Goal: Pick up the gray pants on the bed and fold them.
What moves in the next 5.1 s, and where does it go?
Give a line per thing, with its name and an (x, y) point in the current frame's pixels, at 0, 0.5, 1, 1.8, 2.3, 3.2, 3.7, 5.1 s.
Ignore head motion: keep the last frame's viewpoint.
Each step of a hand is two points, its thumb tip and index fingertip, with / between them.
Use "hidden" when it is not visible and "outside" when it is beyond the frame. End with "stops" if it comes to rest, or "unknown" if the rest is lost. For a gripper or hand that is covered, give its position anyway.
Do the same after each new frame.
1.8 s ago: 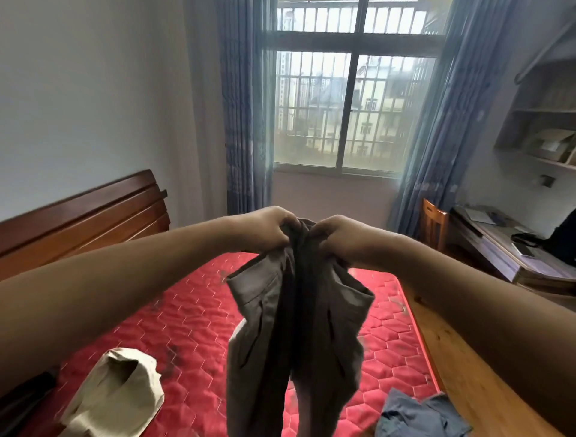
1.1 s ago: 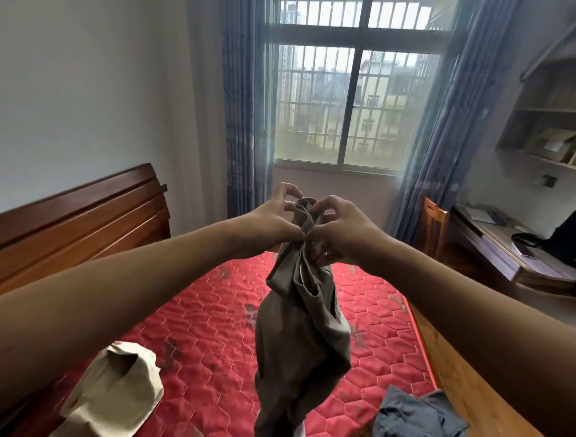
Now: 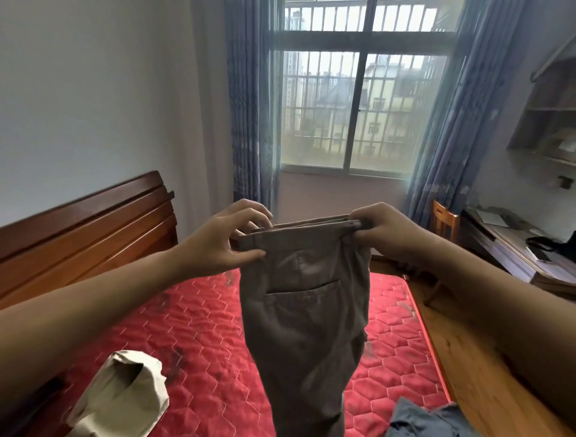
gray pants: (306, 347) (320, 339) (358, 364) (438, 414) outside (324, 414) outside outside
left hand: (266, 255)/(270, 233) (288, 257)/(298, 232) (334, 253)/(335, 250) (537, 214)/(534, 77) (498, 210)/(445, 195) (247, 210)/(256, 196) (337, 234)/(340, 221) (426, 295)/(406, 271)
right hand: (349, 238)/(352, 243) (369, 238)/(371, 243) (425, 248)/(427, 253) (516, 198)/(536, 127) (512, 375)/(496, 380) (397, 351)/(373, 345) (389, 380)/(376, 317) (412, 328)/(395, 303)

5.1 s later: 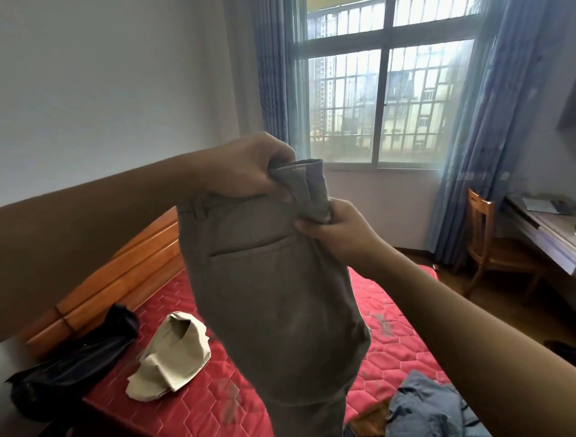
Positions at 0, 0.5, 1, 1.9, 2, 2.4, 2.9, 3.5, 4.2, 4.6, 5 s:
gray pants: (284, 320) (287, 310) (282, 320) (290, 336) (291, 341) (298, 347) (303, 365) (304, 376) (306, 388) (308, 386) (308, 391)
left hand: (293, 201)/(282, 188) (221, 201)/(221, 178) (242, 227)/(247, 221) (273, 291)/(275, 284) (274, 297)/(278, 290) (284, 290)/(283, 282) (266, 419)/(262, 416) outside outside outside outside
right hand: (299, 225)/(296, 216) (313, 206)/(308, 200) (307, 240)/(304, 235) (307, 298)/(309, 297) (308, 303)/(311, 305) (312, 299)/(321, 293) (303, 417)/(311, 413) outside outside outside outside

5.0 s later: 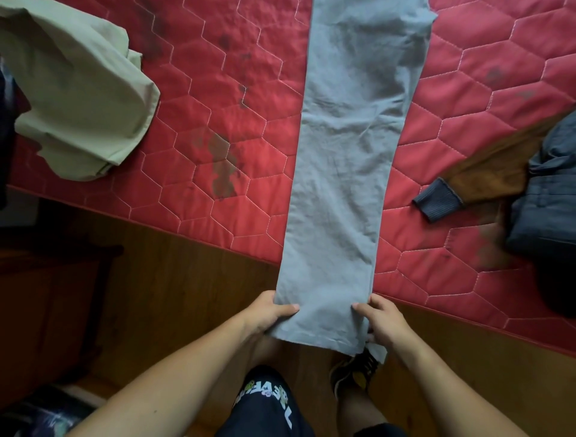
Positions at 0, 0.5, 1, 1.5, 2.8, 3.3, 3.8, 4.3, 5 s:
gray pants: (353, 122) (354, 116) (365, 120) stops
left hand: (300, 309)/(300, 304) (301, 250)/(289, 227) (326, 161)/(319, 121) (341, 105)/(336, 65) (362, 9)/outside outside outside outside (326, 129)/(321, 101)
right hand: (354, 305)/(349, 301) (364, 248)/(373, 237) (361, 167)/(370, 127) (359, 104)/(370, 67) outside outside outside outside (350, 88)/(364, 61)

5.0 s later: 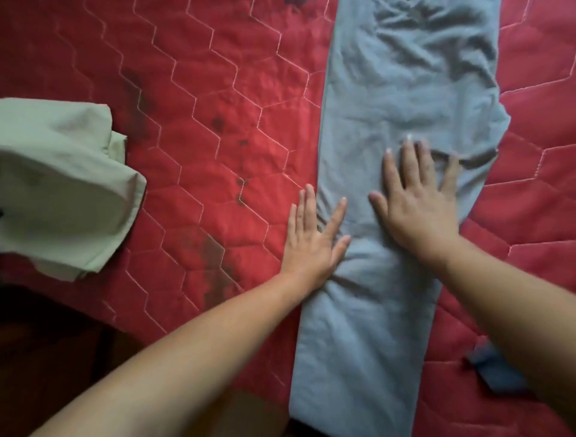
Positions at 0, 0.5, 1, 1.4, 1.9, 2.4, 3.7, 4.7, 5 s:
gray pants: (392, 194) (392, 194) (392, 194) (383, 196) (384, 207) (385, 217) (390, 180) (389, 172) (379, 170)
left hand: (344, 238)/(338, 201) (334, 348)/(324, 303) (328, 408)/(315, 364) (305, 417)/(309, 411) outside/(295, 423) outside (336, 303)/(326, 288) (327, 308)/(330, 301) (326, 309)/(327, 297)
right hand: (376, 193)/(395, 155) (368, 363)/(385, 318) (372, 430)/(389, 391) outside/(377, 432) outside/(403, 435) outside (403, 336)/(401, 323) (399, 332)/(396, 322) (401, 356)/(407, 335)

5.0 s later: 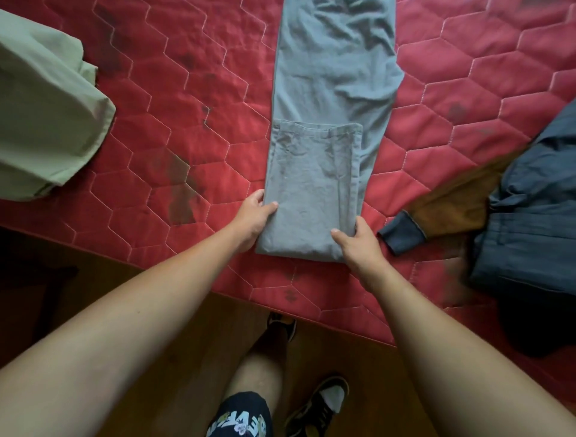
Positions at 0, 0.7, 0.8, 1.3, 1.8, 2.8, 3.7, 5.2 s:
gray pants: (326, 126) (324, 130) (323, 138) (312, 176) (315, 161) (321, 120) (319, 132) (321, 128)
left hand: (277, 206)/(278, 198) (272, 223)/(275, 218) (270, 229)/(273, 224) (259, 271)/(263, 265) (269, 206)/(265, 199) (276, 91)/(273, 81) (266, 209)/(259, 194) (293, 148)/(284, 117)
right hand: (332, 232)/(338, 220) (342, 246)/(338, 229) (339, 252)/(335, 235) (329, 293)/(325, 276) (331, 214)/(331, 211) (347, 101)/(351, 111) (328, 227)/(346, 213) (322, 157)/(341, 123)

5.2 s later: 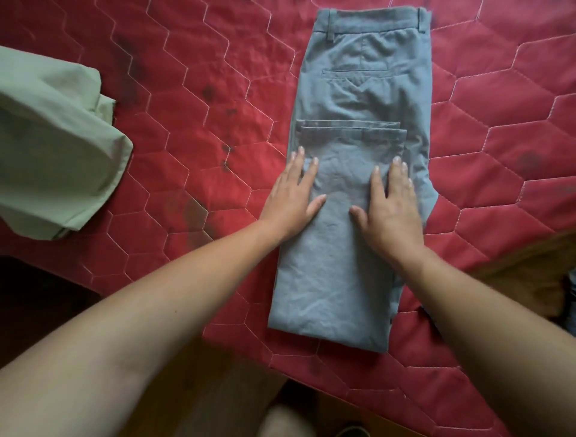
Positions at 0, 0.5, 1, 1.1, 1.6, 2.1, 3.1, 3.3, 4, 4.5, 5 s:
gray pants: (356, 176) (353, 186) (353, 178) (352, 179) (352, 176) (356, 160) (355, 159) (356, 163) (358, 201) (362, 156) (356, 117)
left hand: (322, 197)/(312, 160) (292, 214)/(291, 194) (301, 202)/(307, 181) (301, 202)/(307, 182) (296, 174)/(308, 147) (303, 122)/(305, 91) (291, 220)/(298, 200) (284, 245)/(286, 225) (291, 303)/(295, 286) (260, 190)/(286, 201) (296, 88)/(286, 77)
right hand: (356, 209)/(380, 171) (376, 243)/(379, 216) (370, 230)/(370, 203) (373, 233)/(371, 205) (383, 180)/(376, 158) (385, 122)/(384, 103) (377, 224)/(380, 195) (381, 278)/(385, 224) (398, 330)/(389, 292) (439, 184)/(402, 210) (419, 27)/(432, 32)

